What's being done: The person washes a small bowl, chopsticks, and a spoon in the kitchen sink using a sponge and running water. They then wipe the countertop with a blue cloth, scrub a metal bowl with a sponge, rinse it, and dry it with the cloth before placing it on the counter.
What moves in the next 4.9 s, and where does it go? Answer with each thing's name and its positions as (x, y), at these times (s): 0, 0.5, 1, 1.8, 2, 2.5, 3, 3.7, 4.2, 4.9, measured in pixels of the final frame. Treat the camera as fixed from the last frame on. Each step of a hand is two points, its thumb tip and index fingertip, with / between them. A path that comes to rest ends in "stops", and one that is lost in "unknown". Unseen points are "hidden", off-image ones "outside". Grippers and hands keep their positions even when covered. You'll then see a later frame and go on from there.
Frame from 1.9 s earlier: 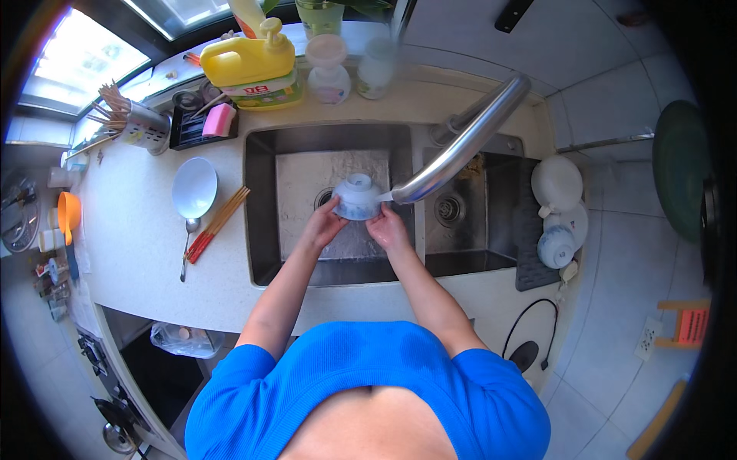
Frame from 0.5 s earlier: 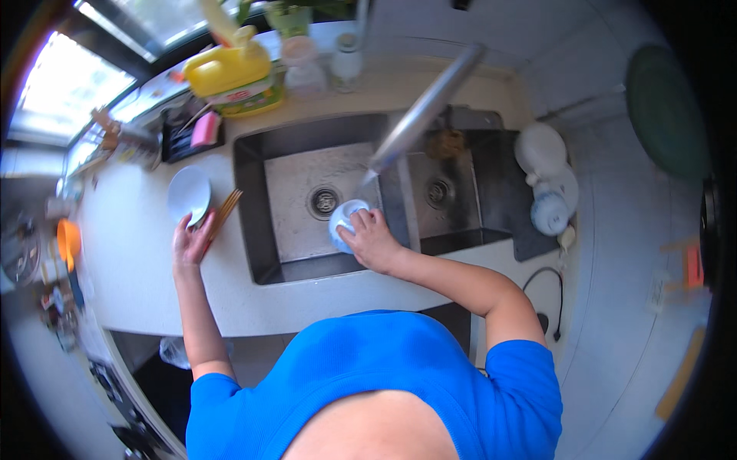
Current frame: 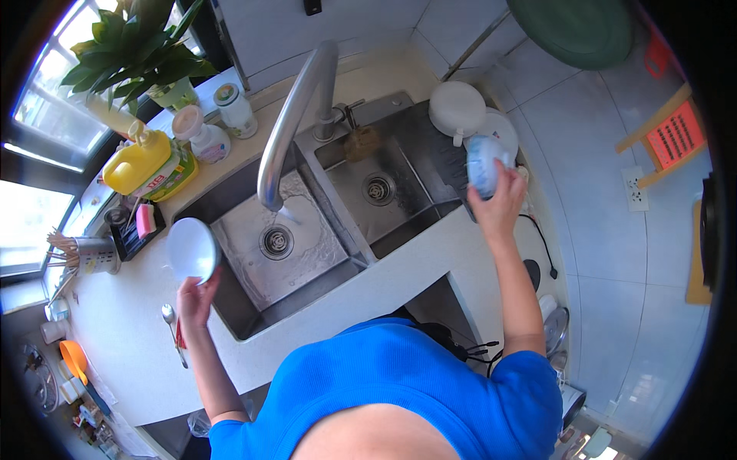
blue-and-white ceramic bowl: (192, 251) (285, 226) (288, 230) (295, 232) (299, 230) (296, 221) (291, 223) (285, 221) (299, 225) (524, 166)
red-ended wooden chopsticks: (181, 333) (181, 333) (181, 333) (181, 333) (181, 333) (181, 333) (181, 333) (181, 333) (184, 310) (289, 209)
left hand: (199, 279)/(202, 263) (279, 251)/(282, 240) (283, 254)/(285, 245) (292, 254)/(291, 242) (297, 253)/(294, 234) (290, 236)/(280, 214) (273, 224)/(280, 216) (264, 247)/(256, 239) (195, 268)/(192, 263) (280, 190)/(289, 192)
right hand: (477, 187)/(498, 160) (488, 182)/(500, 161) (486, 184)/(500, 162) (405, 196)/(406, 186) (297, 236)/(296, 234) (296, 223)/(292, 225) (320, 216)/(312, 217) (299, 211)/(297, 216) (309, 252)/(297, 218) (507, 178)/(534, 160)

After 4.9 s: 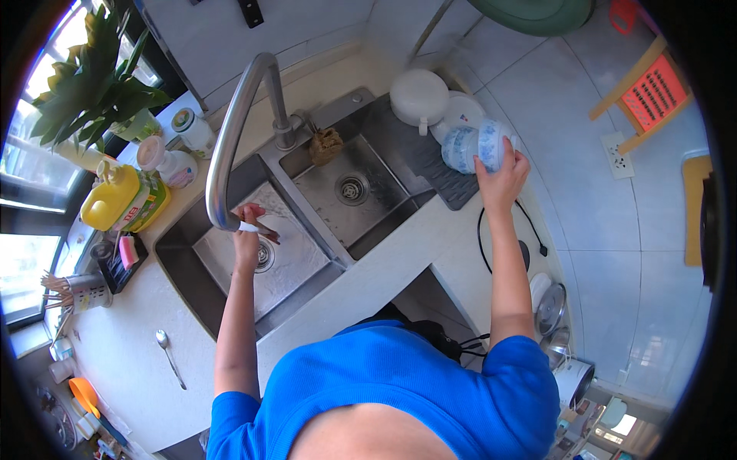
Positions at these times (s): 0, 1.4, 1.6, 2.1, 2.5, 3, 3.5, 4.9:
blue-and-white ceramic bowl: (493, 146) (477, 155) (478, 158) (486, 161) (501, 171) (457, 198) (452, 191) (445, 192)
red-ended wooden chopsticks: (256, 225) (264, 235) (273, 229) (270, 232) (268, 231) (268, 231) (264, 232) (273, 236)
left hand: (247, 207)/(257, 207) (262, 216)/(269, 217) (265, 215)/(274, 214) (259, 219)/(266, 217) (254, 220)/(263, 218) (253, 218)/(260, 216) (248, 220)/(258, 219) (253, 218)/(267, 211)
right hand: (477, 161)/(503, 139) (471, 164)/(497, 155) (469, 163)/(496, 152) (473, 165)/(499, 157) (488, 183)/(510, 169) (455, 222)/(454, 200) (449, 214)/(449, 192) (264, 199)/(261, 211)

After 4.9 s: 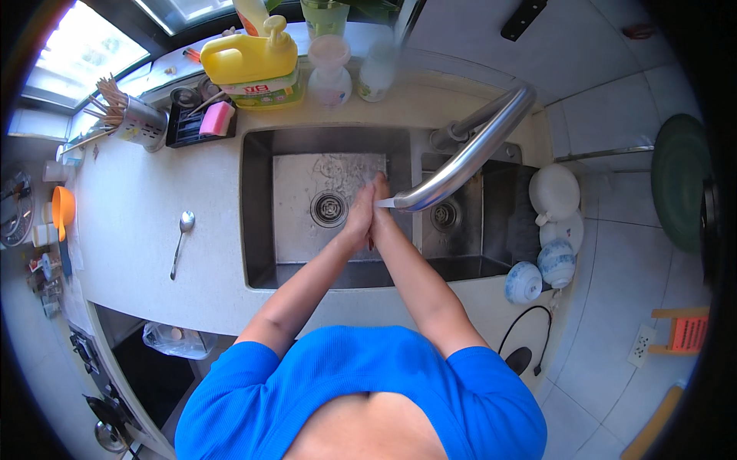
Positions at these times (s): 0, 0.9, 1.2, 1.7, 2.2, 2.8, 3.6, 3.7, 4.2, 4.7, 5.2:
red-ended wooden chopsticks: (372, 213) (351, 204) (351, 195) (381, 230) (487, 269) (558, 232) stops
metal spoon: (181, 240) (181, 240) (181, 240) (187, 221) (345, 224) (346, 229) stops
left hand: (366, 184)/(377, 185) (301, 168)/(319, 167) (295, 200)/(294, 192) (186, 217)/(187, 206) (348, 196)/(352, 190) (350, 202)/(354, 203) (349, 203)/(352, 194) stops
right hand: (382, 173)/(367, 179) (346, 206)/(348, 214) (352, 199)/(348, 203) (393, 243)/(390, 236) (478, 276)/(477, 276) (548, 229)/(558, 230) (537, 230)/(553, 226) (536, 229)/(553, 225) (531, 231)/(549, 224) (540, 237)/(554, 228) (536, 238)/(550, 228)

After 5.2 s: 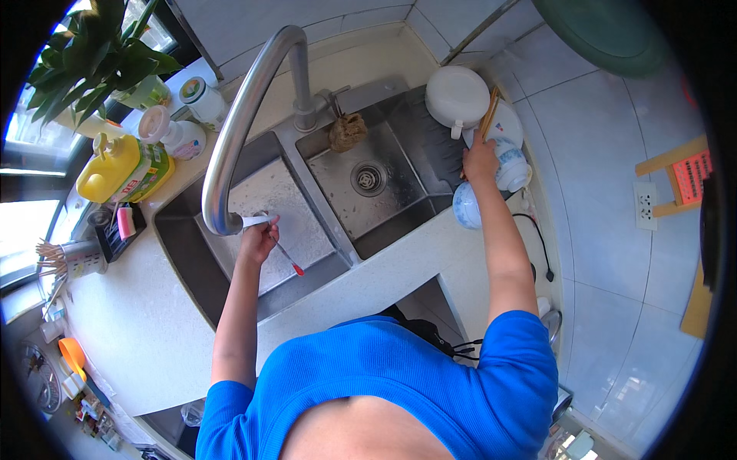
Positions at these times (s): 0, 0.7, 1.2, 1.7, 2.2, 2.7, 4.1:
metal spoon: (280, 244) (283, 225) (254, 216) (275, 217) (275, 227) (294, 235) hidden
left hand: (267, 221)/(267, 213) (264, 203)/(263, 198) (248, 201)/(252, 197) (280, 212)/(287, 206) (272, 220)/(277, 215) (252, 268)/(251, 260) (274, 301)/(274, 292)
right hand: (467, 150)/(478, 133) (305, 228)/(301, 217) (259, 215)/(259, 223) (346, 138)/(347, 134) (322, 154)/(320, 144) (323, 240)/(322, 240) (511, 135)/(509, 134)

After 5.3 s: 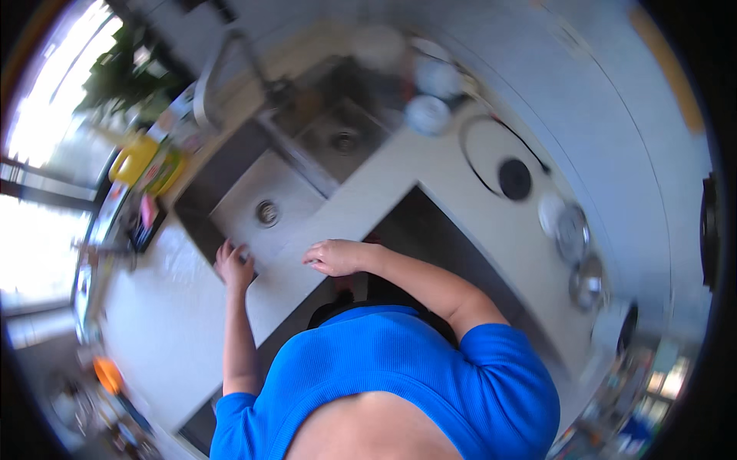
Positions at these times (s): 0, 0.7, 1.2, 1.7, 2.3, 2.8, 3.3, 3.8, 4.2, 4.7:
blue cloth: hidden (635, 436) (635, 427) hidden (595, 400) (577, 354) (583, 362) (583, 365) (586, 347) (576, 343)
round steel rice cooker lid: (572, 235) (572, 235) (572, 235) (572, 235) (572, 235) (572, 235) (572, 235) (572, 235) (572, 235) (547, 216)
left hand: (247, 253)/(242, 247) (312, 217)/(315, 211) (384, 282)/(385, 279) (363, 308)/(364, 303) (374, 311)/(374, 306) (420, 332)/(418, 326) (469, 333)/(466, 327) (515, 320)/(513, 316) (563, 294)/(554, 292) (526, 228)/(519, 227)
right hand: (318, 259)/(309, 256) (613, 415)/(617, 411) (635, 426)/(631, 433) unknown

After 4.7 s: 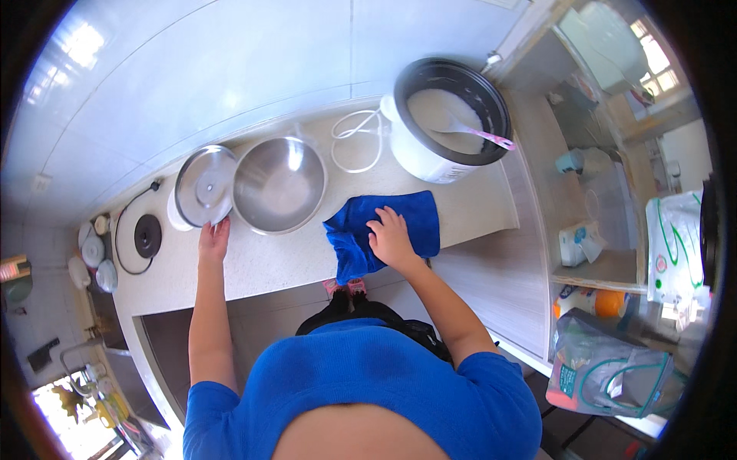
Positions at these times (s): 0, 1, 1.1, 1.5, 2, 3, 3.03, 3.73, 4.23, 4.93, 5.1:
blue cloth: (382, 232) (432, 238) (432, 238) (432, 238) (432, 238) (303, 259) (294, 260) (233, 266) (174, 288) (150, 372) (164, 401)
round steel rice cooker lid: (207, 186) (340, 212) (355, 207) (501, 119) (468, 108) (460, 106) (460, 106) (460, 106) (460, 106) hidden hidden
stainless steel bowl: (279, 185) (279, 185) (279, 185) (279, 185) (279, 185) (195, 381) (200, 388) (225, 413) (202, 417) outside outside
left hand: (207, 220)/(215, 218) (284, 259)/(289, 246) (305, 259)/(307, 239) (310, 268)/(318, 256) (269, 243)/(277, 240) (227, 394)/(225, 383) (232, 400)/(230, 388) (256, 420)/(254, 410) (242, 427)/(242, 417) outside outside
right hand: (373, 235)/(371, 223) (373, 206)/(356, 190) (391, 197)/(375, 180) (517, 119)/(508, 97) (471, 95)/(471, 77) (290, 279)/(268, 265) (287, 272)/(263, 258) (234, 271)/(215, 252) (172, 295)/(155, 289) (157, 370)/(144, 370) (172, 405)/(161, 406)

